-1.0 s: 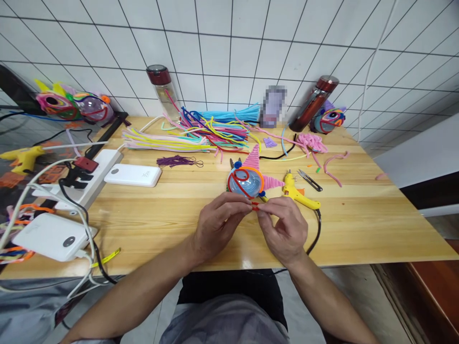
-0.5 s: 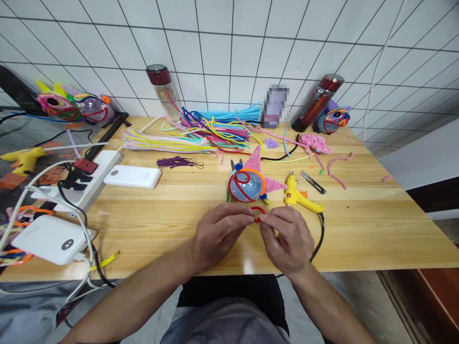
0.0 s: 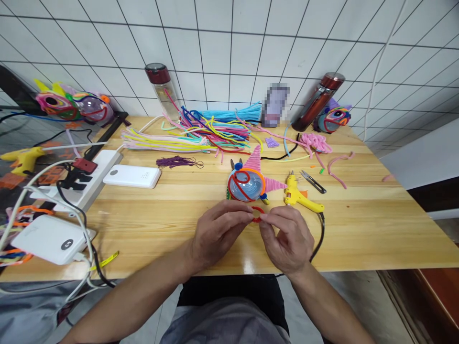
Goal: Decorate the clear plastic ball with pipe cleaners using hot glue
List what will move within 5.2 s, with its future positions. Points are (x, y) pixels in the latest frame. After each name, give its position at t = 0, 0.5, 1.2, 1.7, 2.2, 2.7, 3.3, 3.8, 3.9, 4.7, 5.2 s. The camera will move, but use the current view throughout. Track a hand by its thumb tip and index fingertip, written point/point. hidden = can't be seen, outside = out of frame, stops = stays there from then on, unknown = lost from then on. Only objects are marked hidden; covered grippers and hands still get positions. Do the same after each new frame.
small red pipe cleaner ring: (257, 214) (257, 215) (258, 218) (257, 216) (261, 211) (261, 212) (254, 198) (258, 189) (259, 189) (262, 200) (261, 201)
left hand: (250, 220)/(254, 219) (249, 220)/(255, 220) (249, 224)/(255, 225) (248, 221)/(257, 219) (251, 215)/(260, 211) (254, 212)/(261, 213) (249, 195)/(256, 196) (254, 184)/(256, 183) (255, 184)/(257, 183) (260, 196)/(264, 197) (259, 197)/(263, 199)
right hand: (263, 216)/(259, 218) (263, 217)/(260, 220) (265, 222)/(261, 221) (265, 219)/(262, 219) (264, 210)/(262, 213) (265, 210)/(263, 213) (278, 203)/(278, 200) (276, 202)/(279, 201) (277, 201)/(278, 201) (269, 199)/(269, 202) (269, 199)/(268, 203)

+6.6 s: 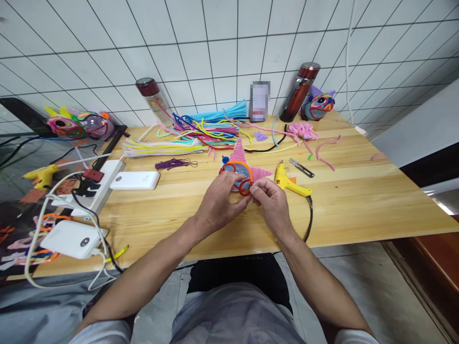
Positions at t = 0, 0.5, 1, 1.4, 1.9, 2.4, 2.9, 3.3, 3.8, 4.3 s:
small red pipe cleaner ring: (245, 187) (245, 188) (244, 188) (244, 187) (240, 179) (232, 178) (227, 183) (225, 188) (233, 178) (233, 179)
left hand: (247, 193)/(249, 181) (247, 192)/(248, 183) (247, 192)/(248, 184) (244, 191)/(247, 185) (237, 183)/(242, 176) (230, 184)/(233, 174) (227, 189)/(228, 180) (225, 193)/(225, 185) (230, 180)/(237, 173) (230, 182)/(235, 178)
right hand: (250, 187)/(252, 191) (250, 187)/(252, 192) (250, 187)/(253, 192) (250, 187)/(252, 192) (252, 190)/(254, 188) (241, 195)/(247, 185) (238, 185)/(251, 170) (236, 184)/(247, 167) (234, 190)/(244, 169) (233, 191)/(241, 169)

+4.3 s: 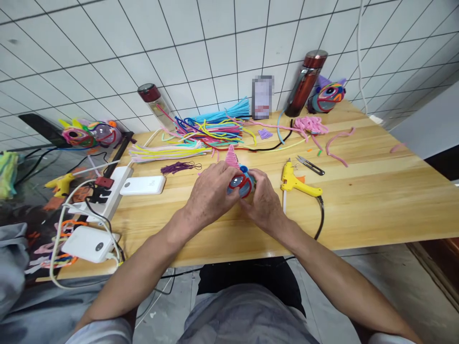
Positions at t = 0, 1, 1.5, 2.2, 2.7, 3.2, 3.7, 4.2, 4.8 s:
left hand: (234, 184)/(239, 180) (233, 184)/(238, 179) (234, 184)/(236, 182) (235, 184)/(237, 183) (236, 183)/(238, 183) (231, 184)/(232, 163) (229, 185)/(226, 164) (229, 183)/(228, 167) (230, 184)/(228, 170)

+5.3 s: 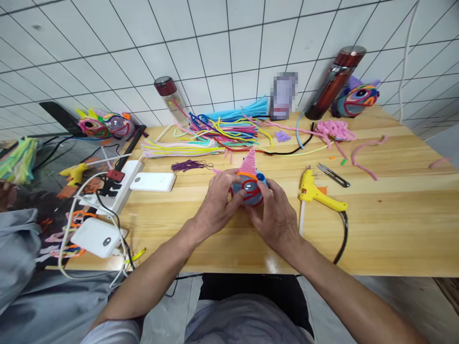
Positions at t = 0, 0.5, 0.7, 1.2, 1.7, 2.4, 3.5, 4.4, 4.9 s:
left hand: (243, 192)/(243, 182) (242, 191)/(245, 187) (240, 190)/(245, 186) (242, 191)/(247, 185) (239, 189)/(245, 184) (238, 190)/(245, 184) (248, 193)/(246, 187) (246, 192)/(251, 181) (244, 191)/(240, 167)

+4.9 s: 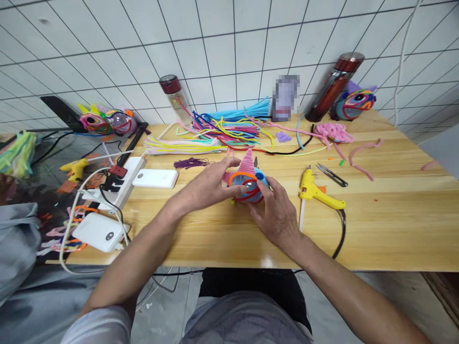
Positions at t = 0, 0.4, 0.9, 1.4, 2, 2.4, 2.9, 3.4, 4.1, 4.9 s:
left hand: (248, 187)/(245, 165) (250, 192)/(250, 171) (256, 179)/(253, 176) (255, 174)/(252, 173) (248, 190)/(248, 175) (249, 191)/(251, 181) (247, 190)/(249, 181) (249, 191)/(250, 181) (247, 192)/(250, 182) (233, 177)/(227, 170)
right hand: (251, 200)/(257, 180) (251, 200)/(254, 180) (252, 200)/(255, 179) (251, 199)/(254, 181) (253, 199)/(254, 180) (253, 199)/(253, 179) (249, 201)/(266, 176) (252, 201)/(258, 178) (253, 200)/(257, 178) (249, 200)/(259, 181)

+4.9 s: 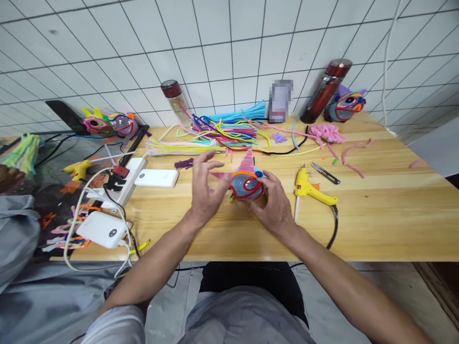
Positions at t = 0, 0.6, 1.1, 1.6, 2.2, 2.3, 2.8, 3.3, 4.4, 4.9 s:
small red pipe cleaner ring: (250, 184) (266, 177) (269, 174) (253, 168) (241, 170) (242, 169) (250, 173) (246, 171) (246, 181) (244, 181)
clear plastic ball with pink pipe cleaner ears: (246, 184) (254, 179) (250, 178) (240, 171) (233, 173) (234, 172) (239, 173) (235, 172) (235, 177) (235, 178)
left hand: (231, 174)/(225, 168) (229, 172)/(229, 177) (222, 170)/(236, 176) (238, 183)/(228, 162) (229, 175)/(225, 164) (230, 176)/(224, 163) (239, 181)/(227, 164) (238, 177)/(225, 163) stops
right hand: (246, 197)/(256, 179) (254, 192)/(270, 175) (257, 188)/(273, 171) (241, 184)/(263, 161) (248, 174)/(254, 161) (249, 172)/(253, 162) (251, 171)/(253, 164) (247, 175)/(251, 161) (249, 176)/(251, 166) (247, 176)/(249, 166)

